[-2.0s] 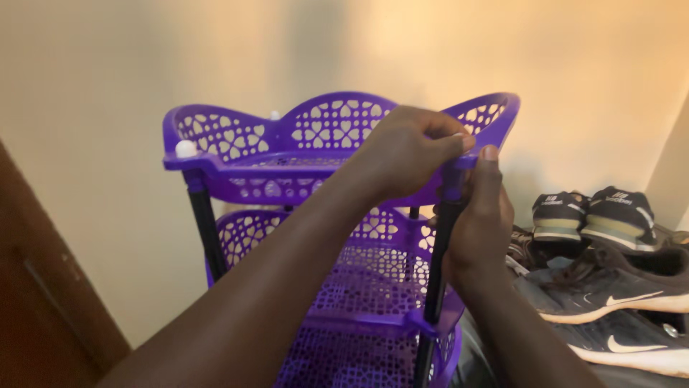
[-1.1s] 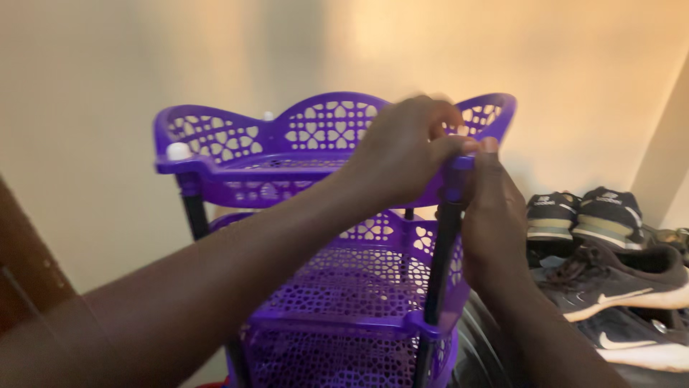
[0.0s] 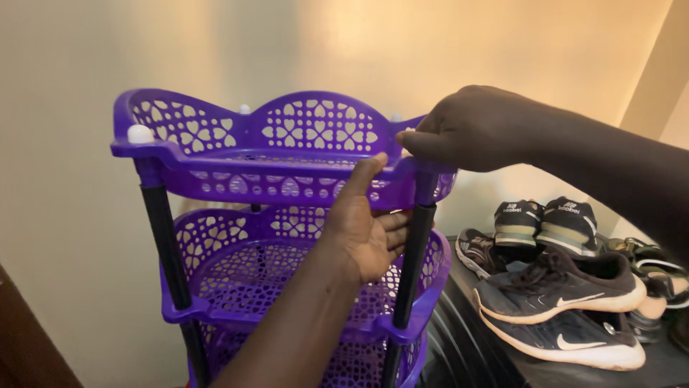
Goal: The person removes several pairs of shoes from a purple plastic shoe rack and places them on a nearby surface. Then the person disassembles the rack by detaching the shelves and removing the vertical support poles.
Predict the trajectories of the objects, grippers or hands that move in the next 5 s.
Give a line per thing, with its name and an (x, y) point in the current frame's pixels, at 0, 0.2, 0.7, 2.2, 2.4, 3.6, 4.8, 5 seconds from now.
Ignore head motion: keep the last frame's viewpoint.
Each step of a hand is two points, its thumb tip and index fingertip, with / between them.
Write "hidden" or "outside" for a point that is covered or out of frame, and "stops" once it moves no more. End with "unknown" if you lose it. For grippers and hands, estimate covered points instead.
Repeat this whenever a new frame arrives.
purple plastic basket shelf with white caps: (293, 154) (290, 155) (291, 155) (307, 147) (298, 151) (228, 166) (284, 145) (305, 147)
purple plastic tiered rack: (296, 296) (296, 296) (296, 296) (312, 300) (308, 299) (256, 301) (313, 285) (323, 283)
black support pole: hidden hidden hidden hidden hidden (375, 179) (413, 201) (429, 209)
black support pole: (413, 266) (413, 266) (413, 266) (223, 259) (212, 263) (155, 247) hidden hidden
left hand: (378, 155)/(413, 193) (384, 163)/(414, 191) (378, 159)/(403, 182) (183, 123)/(238, 172) (145, 157)/(227, 202) (87, 166)/(126, 151) (216, 187)/(172, 137) (207, 181)/(164, 137)
right hand: (399, 140)/(432, 159) (406, 141)/(444, 158) (405, 139)/(443, 163) (395, 171)/(392, 166) (409, 162)/(395, 151) (259, 186)/(273, 198) (441, 136)/(406, 159) (453, 154)/(420, 163)

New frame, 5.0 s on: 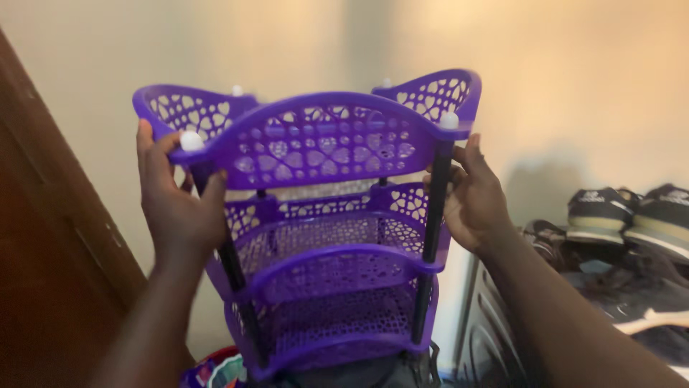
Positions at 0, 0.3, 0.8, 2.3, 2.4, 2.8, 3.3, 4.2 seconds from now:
purple plastic basket shelf with white caps: (312, 138) (330, 126) (328, 142) (250, 50) (206, 55) outside (130, 298) outside
purple plastic tiered rack: (328, 275) (349, 267) (352, 281) (325, 277) (320, 279) (319, 273) (291, 296) (291, 296)
black support pole: (437, 203) (455, 205) (459, 227) (415, 209) stops
left hand: (219, 174)/(177, 133) (403, 141)/(375, 84) (477, 152)/(452, 122) (409, 88)/(399, 44) (391, 64)/(368, 14) (260, 255)/(204, 231) unknown
right hand: (474, 141)/(438, 151) (455, 155)/(437, 148) (455, 159)/(444, 158) (389, 218)/(396, 231) (387, 218)/(393, 228) (389, 210)/(397, 220) (376, 229)/(385, 212) (359, 327)/(356, 321)

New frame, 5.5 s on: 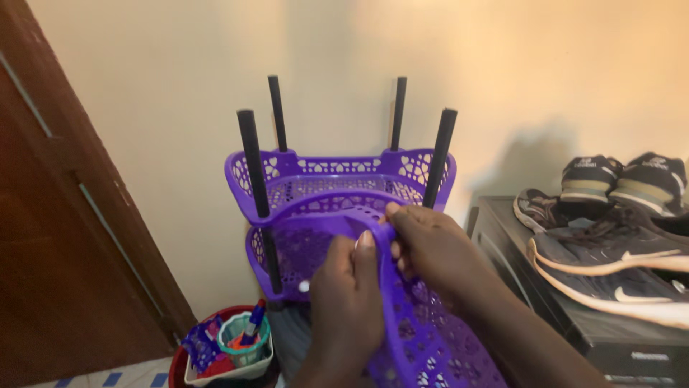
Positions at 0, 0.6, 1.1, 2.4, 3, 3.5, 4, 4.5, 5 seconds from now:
purple plastic basket shelf with white caps: (393, 302) (392, 280) (419, 285) (439, 273) (440, 267) (435, 284) (434, 285) (451, 296) (424, 292)
left hand: (367, 238)/(367, 264) (420, 212)/(433, 225) (421, 217)/(422, 250) (387, 228)/(373, 199) (415, 250)/(397, 196) (407, 240)/(398, 208) (423, 260)/(412, 216) (436, 278)/(428, 218) (398, 244)/(393, 193)
right hand: (392, 205)/(386, 238) (442, 182)/(420, 221) (439, 208)/(440, 214) (629, 220)/(597, 229) (448, 206)/(437, 234) (422, 209)/(439, 229) (469, 213)/(446, 263) (483, 220)/(462, 248) (483, 285)/(501, 287)

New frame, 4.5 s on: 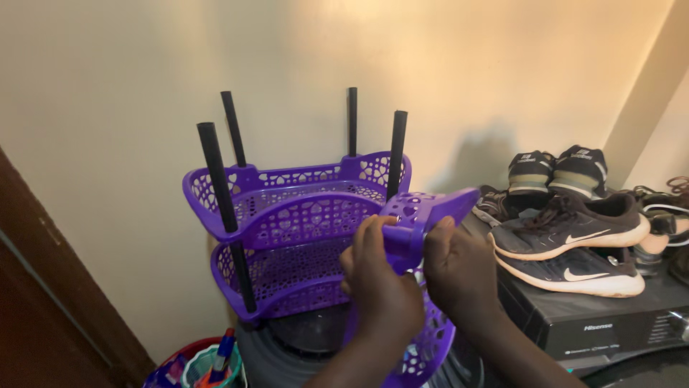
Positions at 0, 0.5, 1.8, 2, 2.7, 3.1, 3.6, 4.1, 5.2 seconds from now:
purple plastic basket shelf with white caps: (420, 291) (395, 291) (460, 243) (471, 223) (595, 191) outside outside outside hidden
left hand: (405, 276)/(393, 220) (367, 247)/(358, 199) (404, 316)/(395, 287) (411, 277)/(410, 261) (525, 185)/(528, 192) (638, 156)/(633, 160) (661, 208)/(638, 205) (639, 230)/(625, 234) (402, 199)/(403, 198)
right hand: (441, 217)/(426, 245) (449, 277)/(465, 277) (589, 314)/(570, 321) (605, 305)/(599, 315) outside/(682, 324) outside outside outside (445, 173)/(439, 181)

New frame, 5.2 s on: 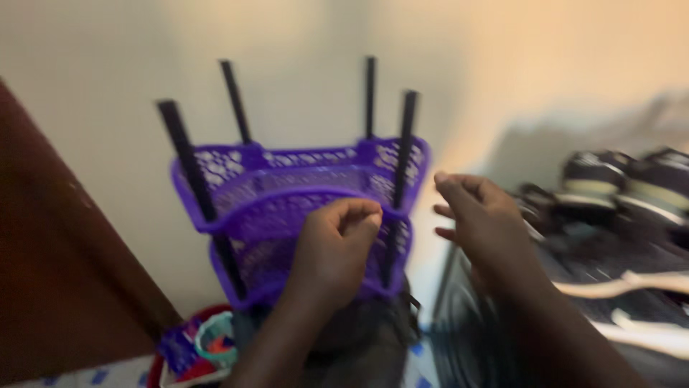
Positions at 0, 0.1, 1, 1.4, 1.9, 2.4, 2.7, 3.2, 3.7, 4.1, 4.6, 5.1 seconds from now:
purple plastic tiered rack: (301, 221) (301, 221) (290, 218) (283, 213) (292, 218) (293, 224) (289, 227) (296, 228) (272, 216) (265, 216) (248, 201) (248, 201)
black support pole: (404, 151) (397, 147) (373, 136) (381, 142) (405, 130) (412, 151) (405, 140) (404, 150) (393, 168) (378, 165) (376, 139) (320, 160)
black support pole: (370, 97) (370, 97) (370, 97) (370, 97) (369, 104) (378, 114) (402, 139) (416, 159) (408, 169) (393, 171) (394, 143) (343, 176)
black support pole: (236, 102) (236, 102) (236, 102) (236, 102) (237, 97) (248, 96) (272, 91) (305, 91) (293, 82) stops
left hand: (377, 214)/(382, 211) (344, 201)/(353, 200) (361, 228)/(346, 208) (363, 224)/(346, 205) (300, 190)/(291, 187) (258, 204)/(234, 202) (225, 210)/(230, 204) (211, 197)/(215, 193) (365, 243)/(362, 236) (370, 260)/(364, 256) (271, 127)/(292, 123) (193, 81)/(252, 71)
right hand: (444, 182)/(441, 188) (392, 151)/(413, 159) (366, 111)/(376, 119) (367, 113)/(364, 130) (385, 115)/(392, 117) (384, 143)/(390, 146) (385, 132)/(389, 122) (376, 138)/(378, 141) (375, 143)/(366, 140) (363, 144)/(366, 158) (353, 117)/(348, 113) (282, 143)/(295, 148)

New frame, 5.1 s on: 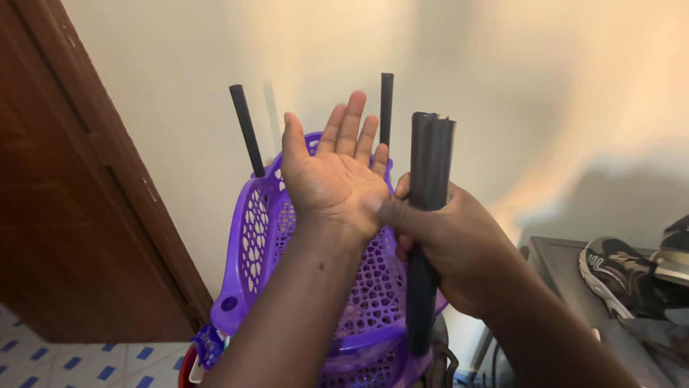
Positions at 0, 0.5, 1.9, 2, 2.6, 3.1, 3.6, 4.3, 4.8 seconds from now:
purple plastic tiered rack: (328, 269) (328, 269) (306, 254) (307, 258) (308, 257) (308, 257) (308, 257) (312, 248) (331, 247)
black support pole: (431, 232) (480, 178) (324, 291) (312, 295) (417, 297) (392, 231) (350, 236) stops
black support pole: (422, 221) (463, 173) (346, 290) (334, 293) (418, 280) (401, 225) (354, 230) (346, 207) (346, 207)
black support pole: (385, 114) (385, 114) (445, 143) (445, 156) (463, 171) (463, 171) (475, 172) (482, 171) (400, 177)
left hand: (285, 119)/(343, 106) (346, 248)/(381, 291) (197, 235)/(210, 238) (200, 227)/(210, 231) (363, 222)/(364, 216) (432, 242)/(415, 216) (354, 250)/(357, 236) (451, 271)/(433, 259) (437, 293)/(423, 260)
right hand: (379, 200)/(390, 204) (439, 162)/(433, 158) (332, 259)/(338, 266) (327, 262)/(333, 270) (419, 261)/(424, 257) (437, 191)/(418, 217) (457, 171)/(469, 171) (458, 143)/(469, 159) (382, 191)/(386, 180)

